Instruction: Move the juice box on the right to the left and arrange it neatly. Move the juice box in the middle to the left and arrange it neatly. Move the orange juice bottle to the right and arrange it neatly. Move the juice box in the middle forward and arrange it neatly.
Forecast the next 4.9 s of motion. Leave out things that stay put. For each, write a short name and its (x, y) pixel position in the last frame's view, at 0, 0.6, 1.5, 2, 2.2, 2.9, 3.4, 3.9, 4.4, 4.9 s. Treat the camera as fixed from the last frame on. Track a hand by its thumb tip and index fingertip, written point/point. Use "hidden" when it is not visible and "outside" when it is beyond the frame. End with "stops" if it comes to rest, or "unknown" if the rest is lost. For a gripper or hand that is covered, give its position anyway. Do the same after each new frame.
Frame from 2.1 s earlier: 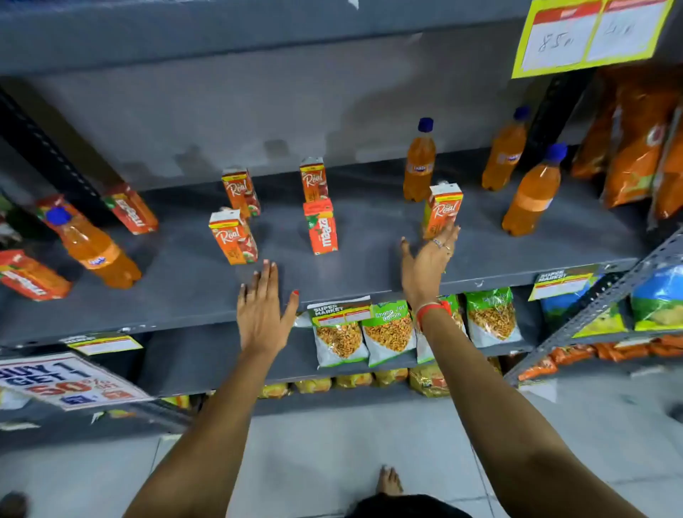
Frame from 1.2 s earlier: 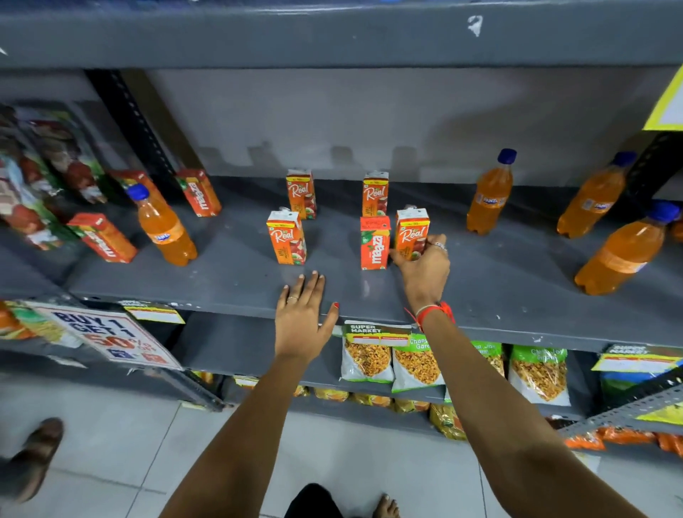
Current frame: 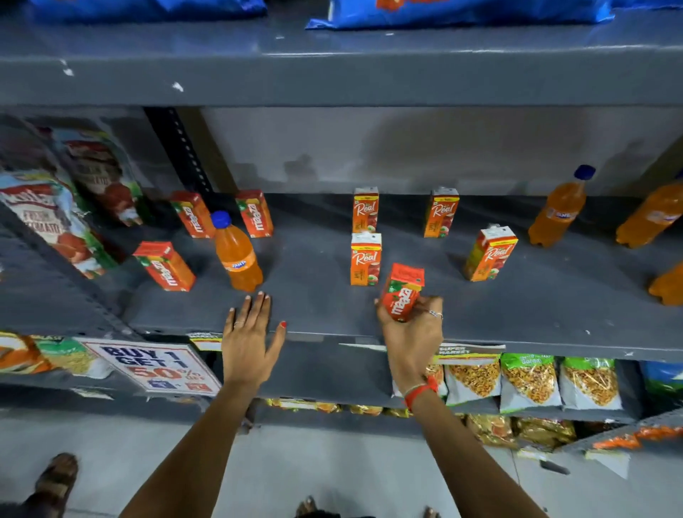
Real juice box: (491, 253) (491, 253) (491, 253) (491, 253) (491, 253) (491, 253) (491, 253) (475, 257) (456, 260) (453, 258)
red Maaza juice box: (402, 292) (294, 245) stops
orange soda bottle with blue cap: (237, 254) (237, 254) (251, 254) (392, 281) (471, 272) (583, 259) (585, 266) stops
left hand: (284, 317)/(268, 301) (228, 318)/(223, 297) (228, 318)/(223, 298) (298, 327)/(289, 307) (379, 328)/(369, 309) (439, 323)/(425, 302) (458, 286)/(449, 261) (466, 263)/(460, 244) (444, 269)/(439, 250) (439, 265)/(436, 247)
right hand: (378, 300)/(410, 303) (277, 257)/(303, 255) (228, 277)/(255, 252) (364, 297)/(396, 280) (447, 285)/(481, 274) (570, 271)/(602, 260) (540, 273)/(550, 249) (495, 257)/(481, 255) (477, 259)/(462, 255) (474, 256)/(462, 252)

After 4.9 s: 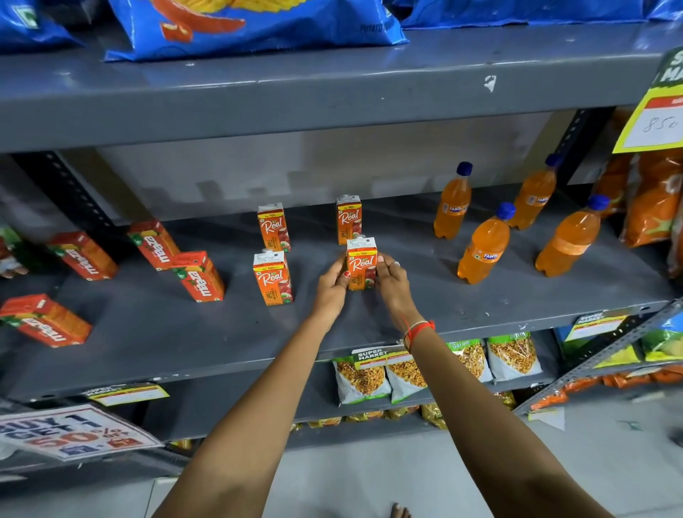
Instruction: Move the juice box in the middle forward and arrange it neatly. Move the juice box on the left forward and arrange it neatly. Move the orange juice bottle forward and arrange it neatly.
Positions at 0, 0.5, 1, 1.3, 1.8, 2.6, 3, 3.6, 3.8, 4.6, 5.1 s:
red Maaza juice box: (198, 276) (198, 276) (198, 276) (199, 276) (145, 301) stops
left hand: (349, 273)/(346, 254) (321, 301)/(322, 281) (153, 292)/(148, 281) (183, 283)/(193, 276) (129, 312)/(139, 302) (130, 313)/(143, 304) (97, 344)/(96, 328) (338, 267)/(334, 259) (344, 261)/(354, 264) (340, 273)/(344, 270) (453, 258)/(458, 247)
right hand: (380, 259)/(370, 256) (385, 298)/(385, 285) (214, 296)/(226, 275) (207, 277)/(212, 267) (150, 301)/(154, 287) (152, 302)/(155, 289) (206, 319)/(201, 305) (387, 259)/(387, 256) (377, 259)/(362, 263) (383, 263)/(376, 257) (525, 263)/(530, 255)

